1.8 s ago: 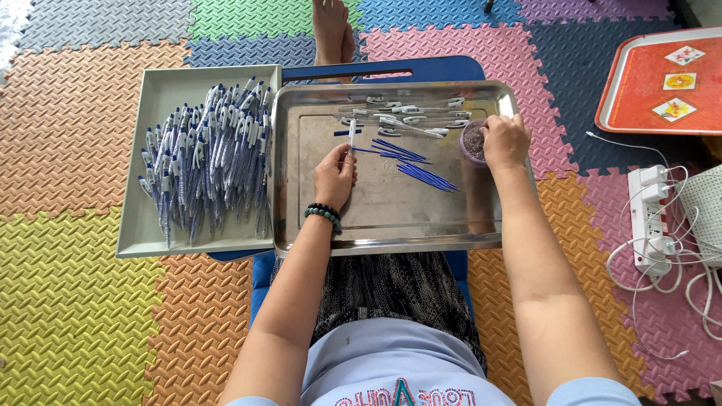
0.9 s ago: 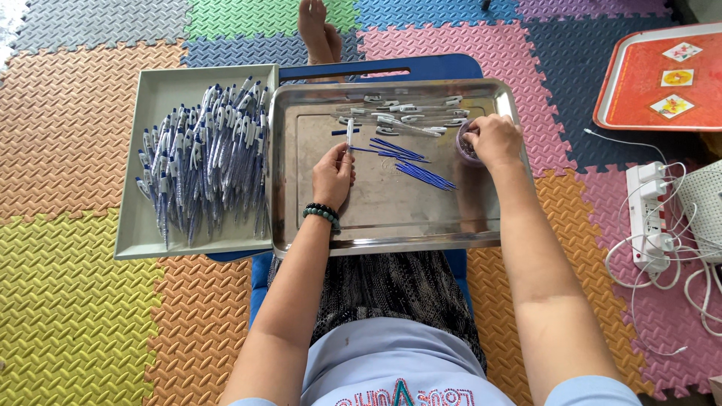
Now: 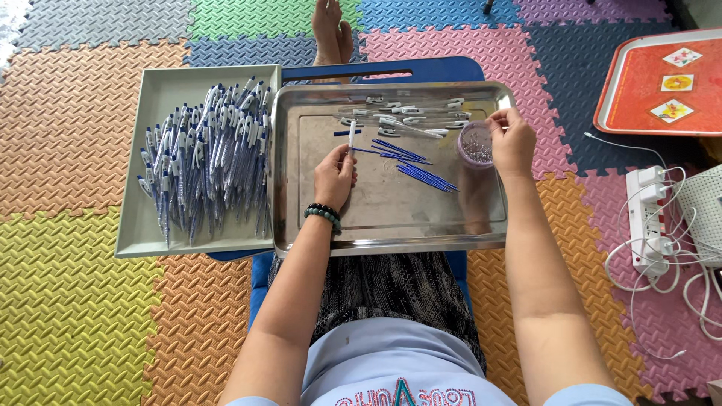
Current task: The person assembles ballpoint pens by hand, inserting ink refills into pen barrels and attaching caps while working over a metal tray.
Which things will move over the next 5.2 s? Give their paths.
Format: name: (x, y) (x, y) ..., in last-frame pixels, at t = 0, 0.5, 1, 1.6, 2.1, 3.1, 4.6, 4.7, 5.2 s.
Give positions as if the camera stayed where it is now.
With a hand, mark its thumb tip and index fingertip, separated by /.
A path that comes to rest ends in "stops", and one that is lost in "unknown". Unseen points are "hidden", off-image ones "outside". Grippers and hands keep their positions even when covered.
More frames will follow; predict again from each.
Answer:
clear pen barrel with white clip: (351, 140) (351, 143) (352, 145) (354, 144) (353, 143) (365, 153) (365, 153) (365, 154) (350, 143)
left hand: (347, 156)/(351, 147) (345, 161)/(353, 149) (347, 160)/(354, 150) (348, 161)/(354, 149) (349, 161)/(355, 151) (353, 167)/(366, 157) (352, 169)/(365, 157) (352, 169)/(364, 158) (345, 159)/(353, 146)
right hand: (489, 118)/(492, 118) (394, 174)/(390, 167) (394, 171)/(395, 164) (394, 172)/(396, 164) (419, 15)/(422, 18) (384, 133)/(390, 132) (377, 137)/(379, 137) (378, 138)/(378, 137) (396, 153)/(394, 150)

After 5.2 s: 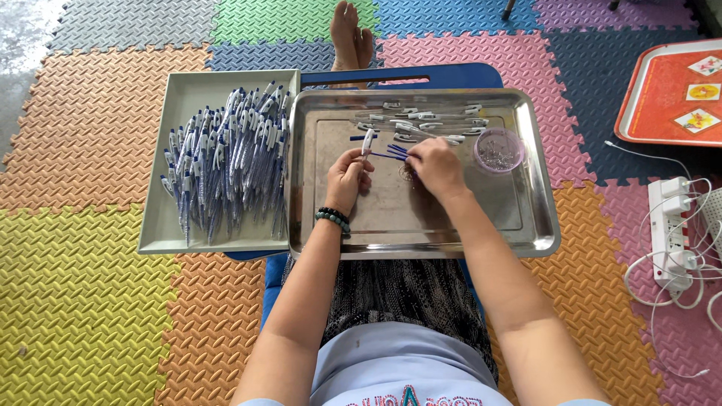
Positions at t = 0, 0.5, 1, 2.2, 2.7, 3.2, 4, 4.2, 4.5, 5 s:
clear pen barrel with white clip: (365, 148) (373, 151) (378, 157) (376, 154) (361, 147) (361, 148) (347, 151) (355, 152) (372, 155) (386, 165)
short blue pen plunger cap: (362, 138) (362, 138) (362, 138) (362, 138) (362, 138) (362, 138) (362, 140) (370, 147) (391, 143) (412, 149)
single blue ink refill: (408, 159) (427, 116) (414, 119) hidden hidden hidden hidden hidden hidden hidden
left hand: (360, 164)/(369, 152) (365, 169)/(374, 158) (368, 172)/(378, 161) (364, 172)/(376, 160) (357, 164)/(364, 150) (359, 164)/(364, 149) (347, 160)/(348, 146) (353, 161)/(354, 148) (364, 169)/(372, 155) (373, 179)/(384, 166)
right hand: (411, 159)/(409, 156) (427, 120)/(434, 102) (426, 106)/(438, 91) (399, 131)/(397, 126) (417, 154)/(416, 149) (495, 135)/(493, 132) (367, 146)/(368, 140) (374, 148)/(379, 144) (391, 139)/(392, 126) (422, 138)/(425, 133)

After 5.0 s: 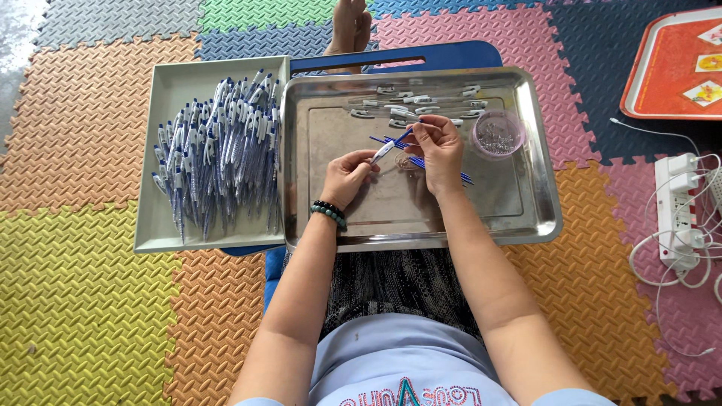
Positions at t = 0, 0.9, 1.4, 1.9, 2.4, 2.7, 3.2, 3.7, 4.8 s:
clear pen barrel with white clip: (381, 152) (380, 153) (381, 152) (381, 151) (381, 152) (381, 152) (382, 152) (382, 153) (311, 116)
bunch of blue ink refills: (442, 171) (442, 171) (442, 171) (442, 171) (442, 171) (442, 171) (442, 171) (442, 171) (406, 164)
left hand: (368, 168)/(380, 153) (368, 168)/(379, 152) (369, 167)/(379, 152) (369, 166)/(378, 151) (370, 164)/(378, 151) (369, 164)/(378, 151) (373, 165)/(380, 151) (372, 166)/(380, 152) (311, 141)/(317, 109)
right hand: (417, 123)/(420, 118) (403, 127)/(409, 121) (400, 128)/(408, 125) (395, 132)/(396, 136) (394, 133)/(395, 139) (394, 133)/(396, 141) (395, 133)/(401, 142) (394, 133)/(400, 142) (416, 156)/(417, 146)

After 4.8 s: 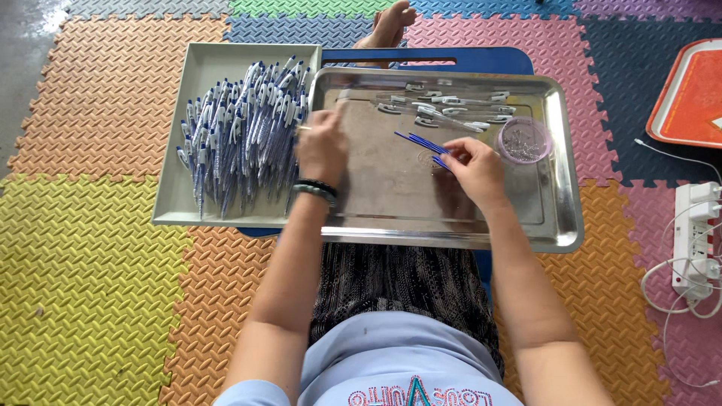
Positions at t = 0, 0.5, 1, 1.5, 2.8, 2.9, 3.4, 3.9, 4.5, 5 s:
bunch of blue ink refills: (442, 161) (455, 146) (426, 140) (431, 129) (415, 147) (415, 147) (415, 147) (419, 142) (411, 136) (423, 144)
empty clear pen barrel: hidden hidden hidden hidden hidden (433, 97) (439, 113) (428, 122) stops
left hand: (337, 132)/(347, 100) (283, 128)/(287, 112) (323, 125)/(323, 114) (383, 159)/(383, 152) (383, 161)/(381, 151) (383, 161)/(382, 151) (382, 161)/(381, 150) (374, 151)/(375, 142) (286, 134)/(289, 129) (287, 130)/(285, 126)
right hand: (440, 157)/(442, 147) (461, 157)/(464, 150) (431, 148)/(432, 144) (441, 121)/(441, 119) (427, 133)/(423, 126) (443, 117)/(441, 109) (450, 131)/(448, 122) (429, 154)/(432, 140) (430, 153)/(435, 151) (468, 141)/(472, 138)

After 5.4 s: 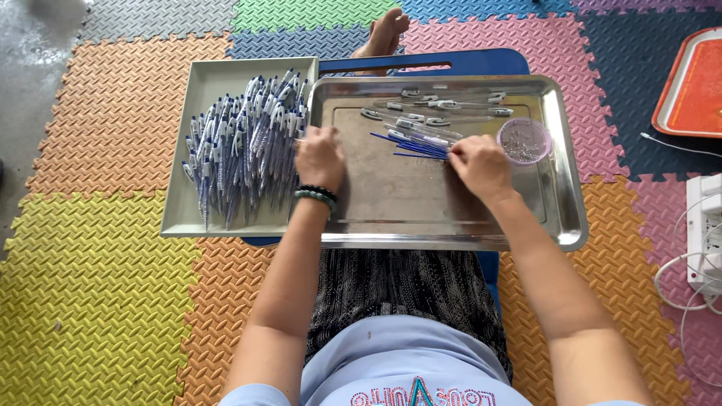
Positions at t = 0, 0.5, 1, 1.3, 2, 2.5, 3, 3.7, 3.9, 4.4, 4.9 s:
bunch of blue ink refills: (422, 148) (412, 147) (409, 149) (423, 124) (423, 93) (422, 59) (385, 156) (422, 144) (412, 151) (424, 138) (427, 140)
left hand: (336, 145)/(335, 137) (366, 158)/(364, 153) (367, 157)/(364, 153) (367, 157)/(365, 152) (367, 159)/(365, 154) (368, 158)/(365, 152) (371, 164)/(370, 125) (375, 163)/(375, 144) (379, 161)/(378, 154) stops
right hand: (450, 157)/(451, 151) (420, 158)/(424, 146) (422, 157)/(427, 152) (430, 136)/(434, 135) unknown

